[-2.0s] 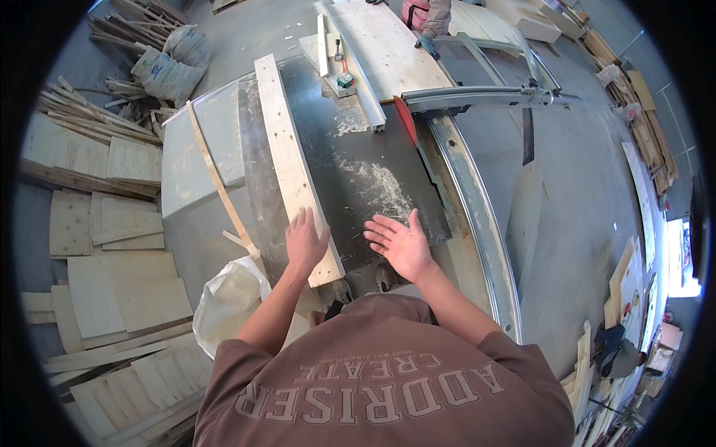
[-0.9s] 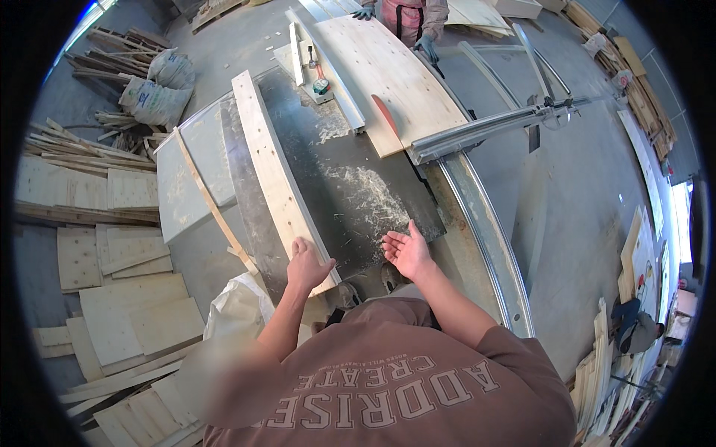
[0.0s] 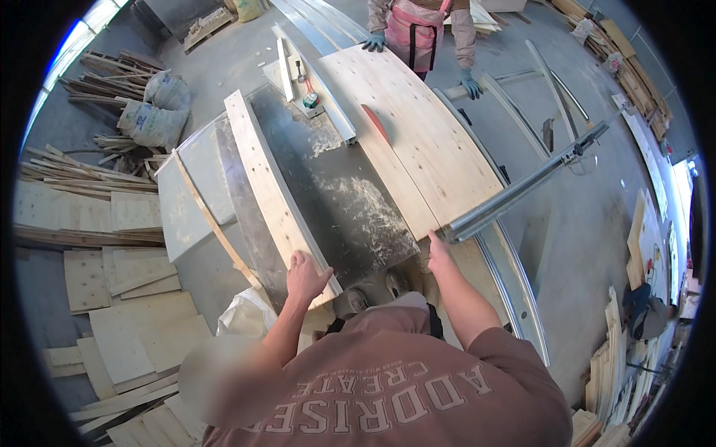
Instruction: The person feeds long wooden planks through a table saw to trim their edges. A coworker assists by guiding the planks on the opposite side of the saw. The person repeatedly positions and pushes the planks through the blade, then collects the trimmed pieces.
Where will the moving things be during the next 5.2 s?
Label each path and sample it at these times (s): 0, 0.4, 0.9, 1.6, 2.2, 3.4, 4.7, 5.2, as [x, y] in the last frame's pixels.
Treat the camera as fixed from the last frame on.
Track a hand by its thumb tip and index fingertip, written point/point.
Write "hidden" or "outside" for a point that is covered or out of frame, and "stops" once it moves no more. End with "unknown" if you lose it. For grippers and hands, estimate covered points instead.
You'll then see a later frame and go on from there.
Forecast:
long plywood plank: [380, 156] [391, 169] [409, 196] [425, 218] [395, 171] [271, 193] [303, 228] [308, 224]
left hand: [330, 272]/[305, 255] [357, 257]/[343, 238] [403, 247]/[392, 249] [429, 245]/[426, 245] [412, 212]/[415, 205] [306, 238]/[290, 245] [351, 275]/[309, 270] [354, 274]/[312, 269]
right hand: [429, 230]/[431, 243] [444, 262]/[441, 266] [463, 302]/[460, 305] [491, 346]/[486, 347] [507, 331]/[504, 334] [327, 305]/[340, 270] [368, 351]/[369, 298] [373, 343]/[371, 298]

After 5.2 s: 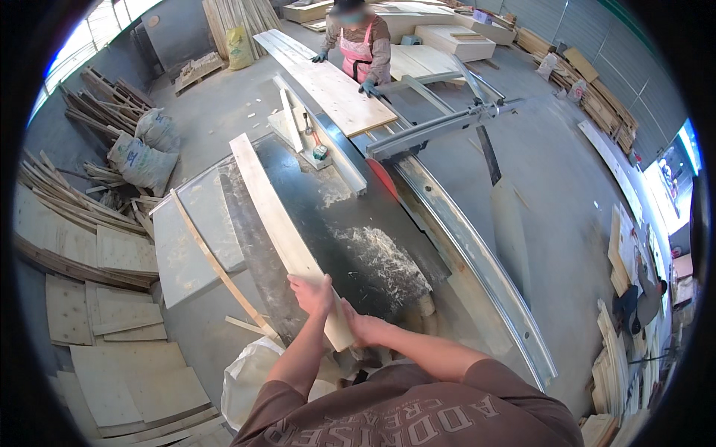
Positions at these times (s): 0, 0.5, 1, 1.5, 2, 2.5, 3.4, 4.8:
long plywood plank: [280, 229] [294, 239] [323, 263] stops
left hand: [328, 277]/[287, 277] [352, 316]/[322, 305] [444, 368]/[434, 359] [456, 371]/[448, 364] [449, 375]/[440, 368] [448, 376]/[439, 368] [445, 385]/[433, 377] [489, 332]/[488, 333]
right hand: [356, 347]/[347, 300] [401, 338]/[407, 306] [463, 366]/[465, 353] [469, 372]/[469, 363] [466, 370]/[466, 361] [464, 372]/[465, 364] [441, 324]/[443, 327] [519, 391]/[517, 387]

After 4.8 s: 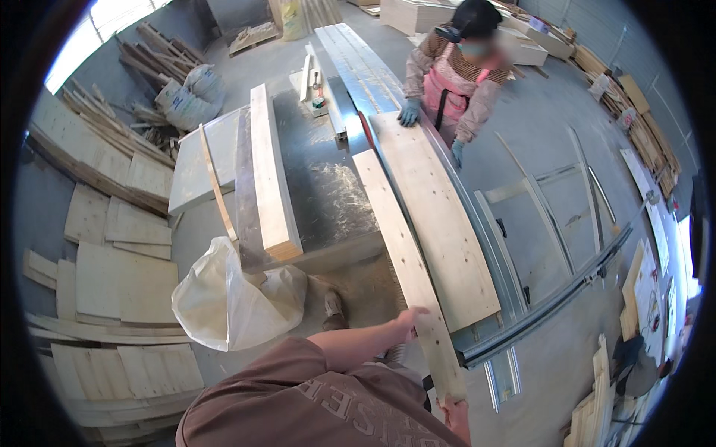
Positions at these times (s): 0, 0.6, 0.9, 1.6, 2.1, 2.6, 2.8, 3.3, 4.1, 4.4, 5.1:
long plywood plank: [406, 257] [278, 139] [262, 160] stops
left hand: [429, 312]/[430, 314] [318, 202]/[284, 198] [283, 214]/[258, 210] [286, 200]/[261, 198] [290, 217]/[258, 206] [357, 340]/[353, 345] [367, 357]/[359, 344] [383, 359]/[378, 343] [383, 365]/[379, 346] [381, 368]/[376, 349] [376, 376]/[373, 359]
right hand: [445, 398]/[446, 392] [311, 271]/[307, 275] [321, 322]/[320, 328] [349, 329]/[349, 339] [356, 331]/[354, 339] [376, 331]/[368, 337] [368, 338]/[359, 344] [381, 343]/[369, 347] [384, 345]/[370, 347] [383, 348]/[367, 350] [377, 356]/[362, 359]

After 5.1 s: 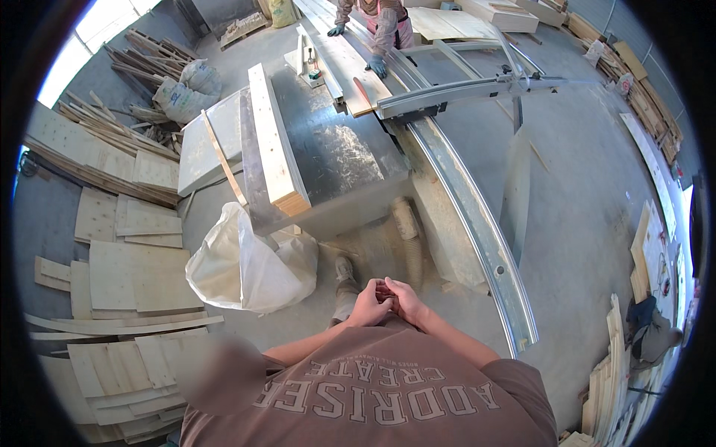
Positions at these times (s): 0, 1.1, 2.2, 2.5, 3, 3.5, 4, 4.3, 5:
long plywood plank: hidden hidden [384, 152] [392, 164] [404, 187] [298, 78] [258, 133] [264, 122] [265, 125]
left hand: [390, 300]/[385, 284] [394, 300]/[389, 284] [368, 277]/[362, 264] [382, 260]/[378, 248] [442, 243]/[441, 253] [353, 134]/[299, 129] [285, 175]/[259, 178] [287, 161]/[262, 163] [292, 171]/[261, 160]
right hand: [388, 279]/[375, 285] [393, 276]/[382, 284] [421, 230]/[420, 234] [432, 253]/[431, 256] [466, 327]/[468, 326] [354, 214]/[354, 210] [373, 285]/[371, 288] [371, 276]/[370, 280] [374, 273]/[373, 278]

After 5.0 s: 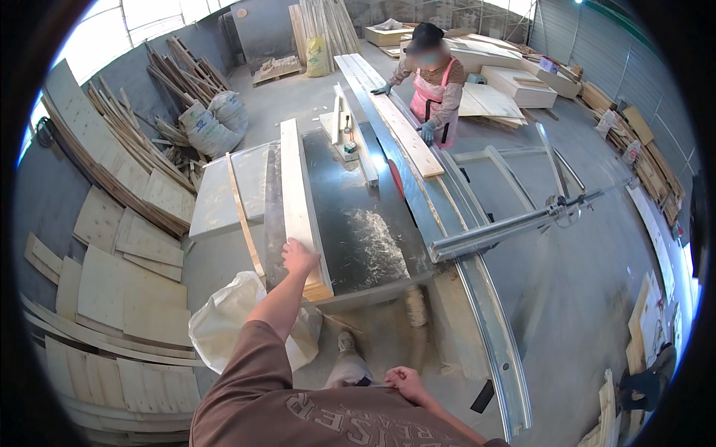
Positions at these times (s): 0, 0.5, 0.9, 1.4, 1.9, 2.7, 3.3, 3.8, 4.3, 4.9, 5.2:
left hand: [318, 258]/[287, 239] [384, 332]/[377, 321] [360, 376]/[359, 368] [386, 387]/[385, 397] [386, 390]/[382, 400] [382, 397]/[380, 407] [377, 400]/[377, 411] [375, 400]/[375, 412] [370, 399]/[370, 408] [346, 389]/[333, 398] [334, 377]/[321, 386]
right hand: [389, 373]/[387, 377] [411, 377]/[408, 386] [424, 389]/[420, 387] [429, 388]/[433, 395] [427, 390]/[431, 397] [422, 397]/[428, 401] [416, 400]/[422, 404] [415, 398]/[420, 404] [411, 394]/[416, 400] [416, 318]/[414, 324] [421, 283]/[421, 294]

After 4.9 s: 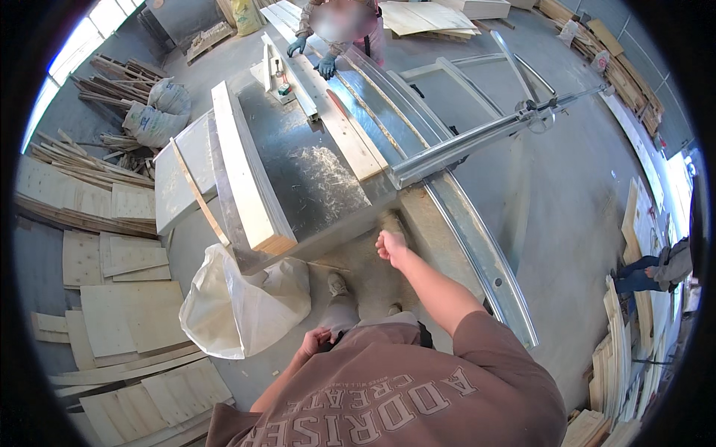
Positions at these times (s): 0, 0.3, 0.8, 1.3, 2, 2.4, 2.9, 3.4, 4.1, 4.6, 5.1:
long plywood plank: hidden hidden [344, 131] [345, 136] [351, 143] [360, 157] [363, 168] [371, 173] [296, 98] [220, 121] [226, 137]
left hand: [328, 326]/[318, 338] [311, 315]/[302, 329] [301, 308]/[293, 321] [304, 309]/[296, 321] [311, 318]/[303, 332] [324, 322]/[317, 335] [345, 316]/[342, 329] [385, 250]/[385, 258] [334, 128]/[307, 133] [255, 164]/[248, 166] [248, 175]/[233, 179]
right hand: [380, 234]/[379, 240] [377, 198]/[383, 209] [378, 185]/[386, 204] [385, 195]/[386, 203] [396, 212]/[396, 220] [405, 230]/[405, 239] [412, 244]/[412, 252] [428, 272]/[427, 277] [378, 224]/[383, 225] [266, 220]/[286, 175] [244, 211]/[257, 181]

